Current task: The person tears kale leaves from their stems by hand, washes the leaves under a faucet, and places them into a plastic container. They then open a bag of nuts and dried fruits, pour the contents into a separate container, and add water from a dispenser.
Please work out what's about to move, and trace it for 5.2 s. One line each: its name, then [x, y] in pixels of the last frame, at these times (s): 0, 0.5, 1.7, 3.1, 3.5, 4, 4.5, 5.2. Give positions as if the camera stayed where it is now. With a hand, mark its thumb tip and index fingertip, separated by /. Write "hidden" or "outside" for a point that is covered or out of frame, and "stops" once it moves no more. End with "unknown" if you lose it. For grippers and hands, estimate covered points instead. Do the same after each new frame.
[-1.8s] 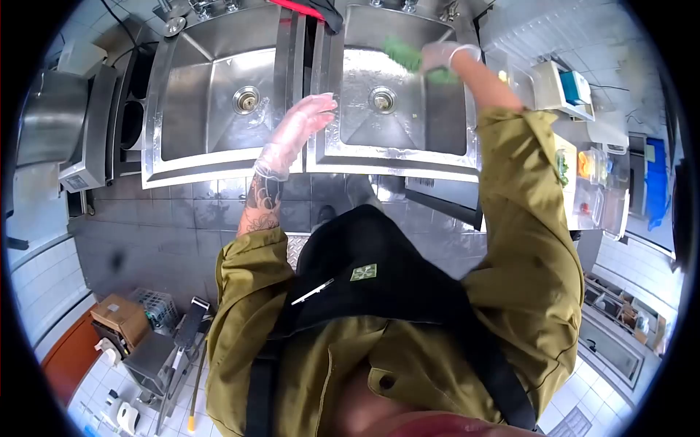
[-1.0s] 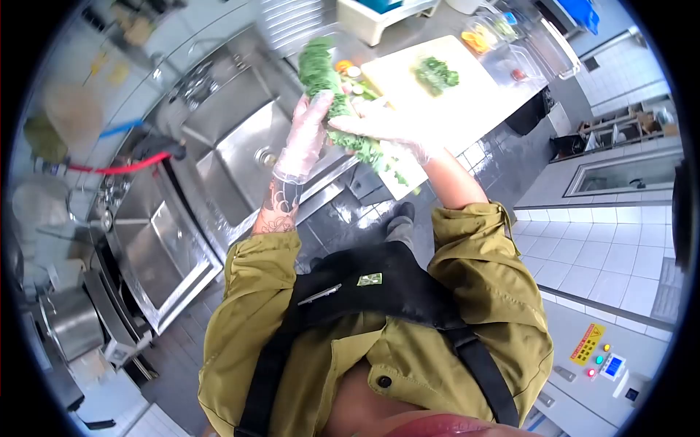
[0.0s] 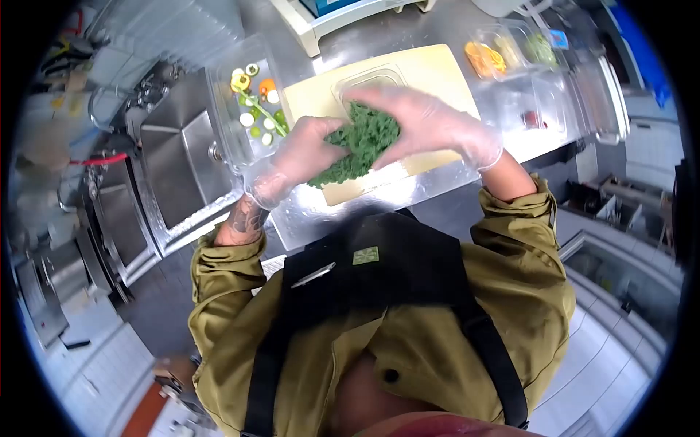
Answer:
long curly kale leaf with stem: [359, 144] [454, 90] [445, 71] stops
clear square plastic container of kale: [371, 96] [514, 99] [380, 110] stops
left hand: [350, 151]/[353, 131] [463, 60]/[459, 62] [387, 107]/[385, 100] [383, 117]/[378, 105] [394, 114]/[390, 111] [389, 113]/[386, 109] [389, 107]/[390, 102] [383, 104]/[386, 103]
right hand: [372, 146]/[352, 94] [527, 96]/[514, 81] [400, 125]/[387, 102] [398, 110]/[395, 101] [402, 128]/[401, 125] [395, 127]/[393, 123] [395, 118]/[388, 112] [400, 119]/[395, 103]

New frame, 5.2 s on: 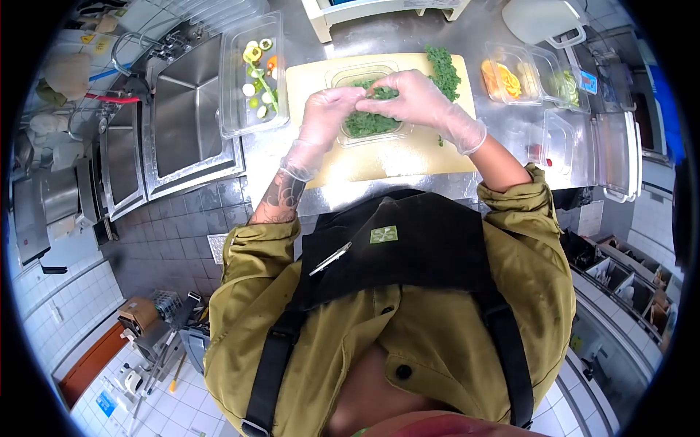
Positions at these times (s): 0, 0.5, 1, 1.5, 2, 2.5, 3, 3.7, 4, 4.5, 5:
long curly kale leaf with stem: [443, 76] [443, 76] [443, 76] [443, 76] [443, 76] [443, 76] [443, 76] [443, 76] [443, 91] [432, 50] [374, 56]
left hand: [358, 93]/[363, 93] [360, 84]/[361, 79] [288, 86]/[294, 81] [221, 107]/[220, 103] [273, 78]/[257, 64] [353, 85]/[356, 77] [362, 98]/[361, 86] [356, 93]/[332, 71] [369, 106]/[376, 90] [406, 61]/[402, 49] [373, 62]/[371, 52]
right hand: [371, 110]/[373, 95] [371, 88]/[374, 77] [376, 83]/[382, 83] [372, 108]/[366, 83] [380, 101]/[373, 79] [373, 93]/[369, 76] [363, 110]/[370, 102] [383, 90]/[397, 59] [445, 76]/[470, 65] [443, 73]/[451, 44] [397, 61]/[432, 8]

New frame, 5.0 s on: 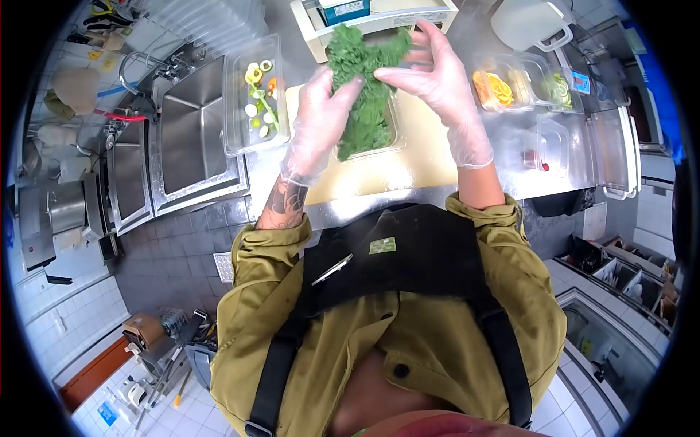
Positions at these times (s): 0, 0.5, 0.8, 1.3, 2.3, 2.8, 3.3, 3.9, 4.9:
long curly kale leaf with stem: [359, 74] [346, 87] [349, 103] [346, 133] [324, 133] [304, 144] [334, 149] [342, 175] [355, 175]
left hand: [359, 80]/[357, 71] [345, 95]/[344, 78] [347, 94]/[353, 86] [363, 98]/[364, 99] [342, 94]/[344, 93] [296, 106]/[312, 109] [315, 96]/[346, 98] [315, 160]/[310, 153] [324, 195]/[328, 187]
right hand: [378, 77]/[411, 24] [401, 58]/[374, 51] [371, 106]/[364, 85] [362, 111]/[373, 101] [371, 101]/[368, 100] [365, 111]/[377, 107] [327, 112]/[330, 108] [371, 168]/[382, 138] [382, 182]/[370, 139]

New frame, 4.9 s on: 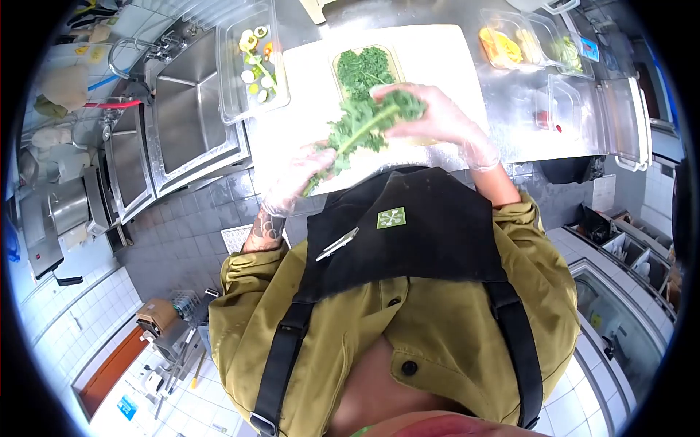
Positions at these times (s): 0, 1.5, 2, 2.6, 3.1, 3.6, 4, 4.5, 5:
long curly kale leaf with stem: [363, 127] [342, 98] [387, 104] [406, 111] [406, 111] [406, 111] [413, 118] [417, 115] [376, 69]
left hand: [330, 152]/[334, 144] [344, 12]/[346, 21] [369, 86]/[369, 81] [343, 74]/[337, 69] [364, 73]/[367, 72] [335, 41]/[338, 43] [406, 120]/[399, 98] [414, 134]/[415, 118] [379, 78]/[371, 59]
right hand: [393, 133]/[377, 88] [355, 63]/[353, 47] [399, 10]/[391, 10] [381, 51]/[373, 41] [374, 75]/[369, 66] [385, 29]/[379, 33] [417, 2]/[387, 9] outside/[395, 12] [381, 75]/[384, 55]

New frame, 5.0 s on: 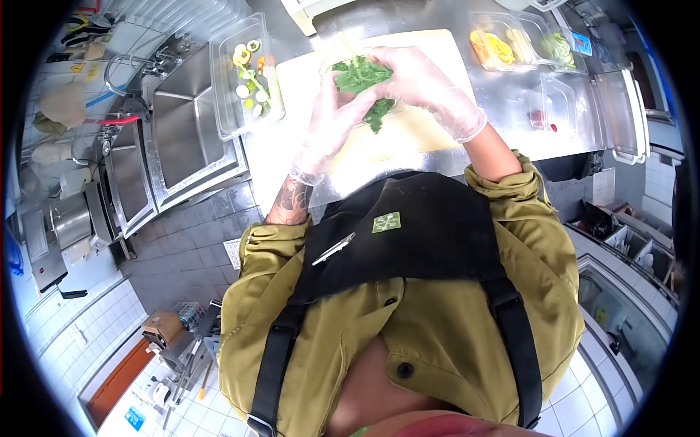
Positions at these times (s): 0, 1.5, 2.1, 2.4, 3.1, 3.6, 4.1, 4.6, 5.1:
long curly kale leaf with stem: [362, 83] [353, 89] [328, 92] [319, 77] [334, 75] [331, 74] [331, 83] [339, 84] [338, 85]
left hand: [365, 92]/[357, 73] [354, 71]/[358, 70] [320, 53]/[327, 55] [303, 51]/[311, 53] [321, 42]/[326, 45] [291, 35]/[305, 44] [312, 36]/[316, 49] [319, 44]/[326, 54] [314, 41]/[322, 50]
right hand: [368, 89]/[370, 68] [360, 88]/[361, 83] [389, 47]/[381, 49] [364, 81]/[367, 45] [328, 75]/[321, 47] [360, 27]/[360, 21] [331, 103]/[331, 53] [329, 80]/[329, 59] [323, 78]/[329, 52]

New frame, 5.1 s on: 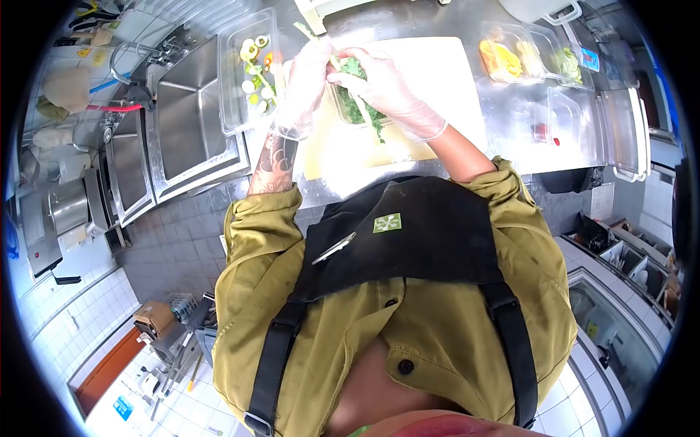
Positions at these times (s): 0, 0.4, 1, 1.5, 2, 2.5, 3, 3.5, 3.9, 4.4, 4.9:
long curly kale leaf with stem: [348, 87] [327, 70] [284, 83] [289, 80] [311, 66] [239, 111] [261, 81] [261, 81] [261, 81] [261, 81] hidden
clear square plastic container of kale: [364, 93] [364, 93] [364, 93] [364, 93] [364, 93] [364, 93] [364, 93] [364, 93] [370, 92] [488, 139] [557, 119]
left hand: [327, 42]/[334, 52] [293, 41]/[307, 47] [246, 59]/[262, 57] [252, 55]/[270, 56] [294, 47]/[313, 53] [203, 93]/[225, 95] [230, 58]/[227, 72] [259, 102]/[256, 104] [279, 89]/[265, 81] [468, 139]/[461, 147] [542, 119]/[538, 123]
right hand: [334, 80]/[342, 54] [370, 48]/[368, 58] [375, 79]/[373, 47] [382, 100]/[355, 95] [329, 103]/[339, 97] [391, 62]/[383, 70] [375, 82]/[367, 61] [405, 87]/[424, 80] [403, 111]/[401, 109] [510, 168]/[502, 158] [599, 159]/[590, 152]

